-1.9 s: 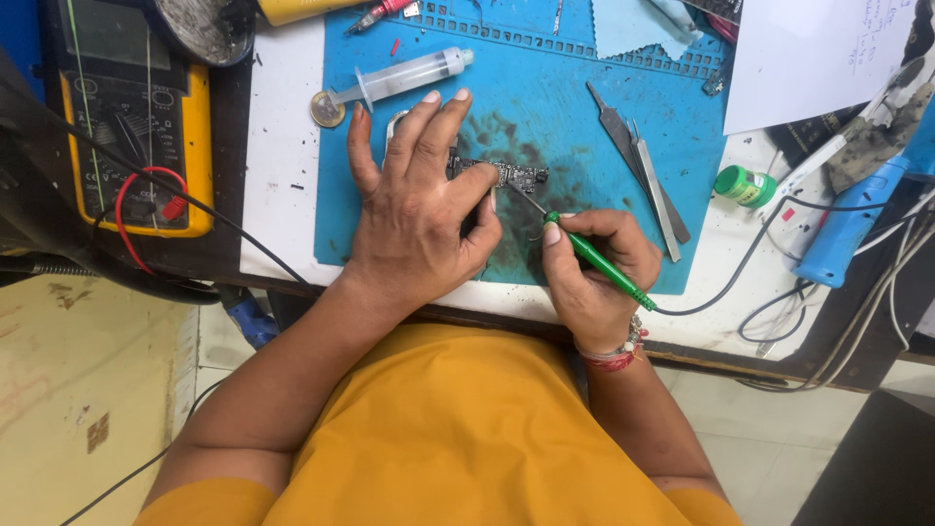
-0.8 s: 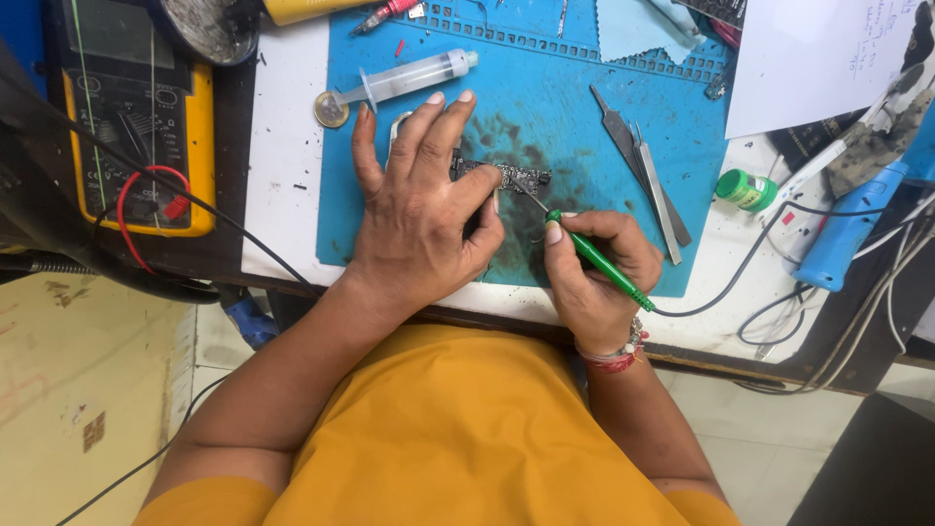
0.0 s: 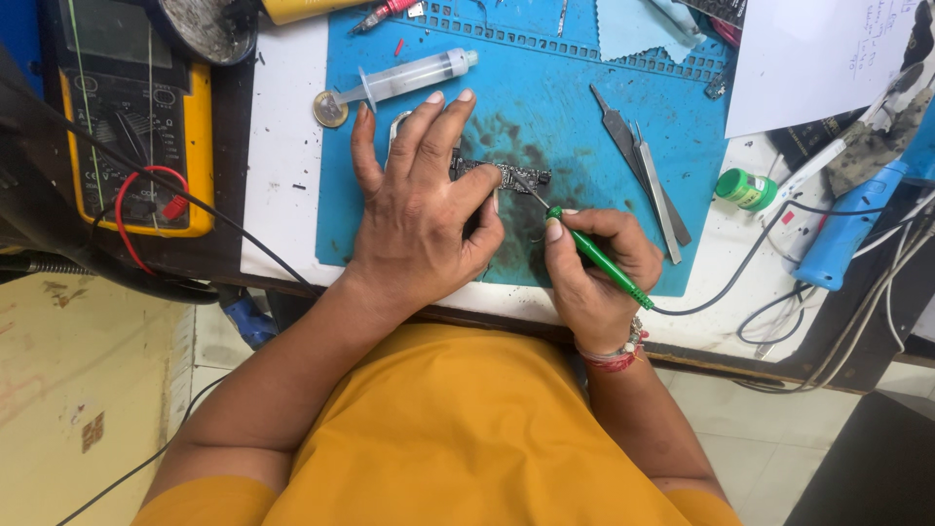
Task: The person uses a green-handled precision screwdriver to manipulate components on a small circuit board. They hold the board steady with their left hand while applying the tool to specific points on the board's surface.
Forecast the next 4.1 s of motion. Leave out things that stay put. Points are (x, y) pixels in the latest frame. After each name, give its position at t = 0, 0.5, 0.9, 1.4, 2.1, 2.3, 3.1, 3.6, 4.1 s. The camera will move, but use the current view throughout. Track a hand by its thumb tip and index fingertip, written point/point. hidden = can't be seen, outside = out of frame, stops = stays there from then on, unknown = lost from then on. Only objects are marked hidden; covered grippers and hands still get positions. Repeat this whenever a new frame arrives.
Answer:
green-handled corded precision tool: (587, 247) (583, 221) (592, 240) (595, 247) stops
left hand: (496, 202)/(488, 186) (494, 209)/(483, 183) (499, 214)/(487, 179) (500, 225)/(489, 175) stops
right hand: (558, 222)/(571, 219) (555, 214)/(574, 178) (577, 219)/(587, 188) (568, 226)/(579, 219) (564, 227)/(576, 221) stops

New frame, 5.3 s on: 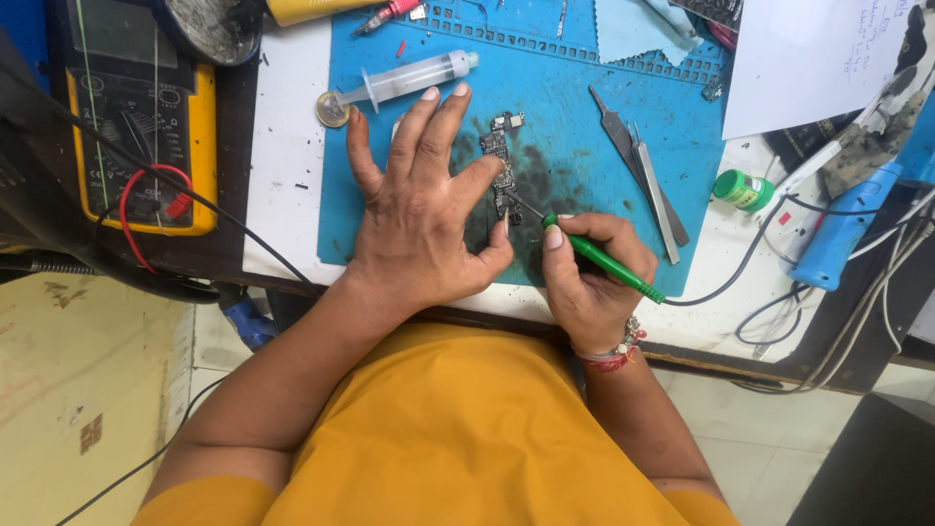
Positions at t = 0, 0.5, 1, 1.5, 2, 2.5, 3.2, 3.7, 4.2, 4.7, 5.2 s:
green-handled corded precision tool: (584, 247) (584, 248) (581, 248) (584, 251) (609, 244) (602, 247) (591, 242) stops
small circuit board: (501, 167) (502, 168) (503, 168) (501, 168) (503, 167) (516, 181) stops
left hand: (502, 226)/(491, 177) (503, 227)/(492, 177) (503, 227)/(492, 177) (503, 227)/(492, 177) (516, 224)/(471, 177) (495, 219)/(482, 181) stops
right hand: (556, 227)/(569, 221) (554, 229)/(566, 223) (553, 229)/(565, 223) (556, 229)/(568, 223) (585, 227)/(598, 217) (574, 226)/(586, 222) (564, 223)/(575, 217) stops

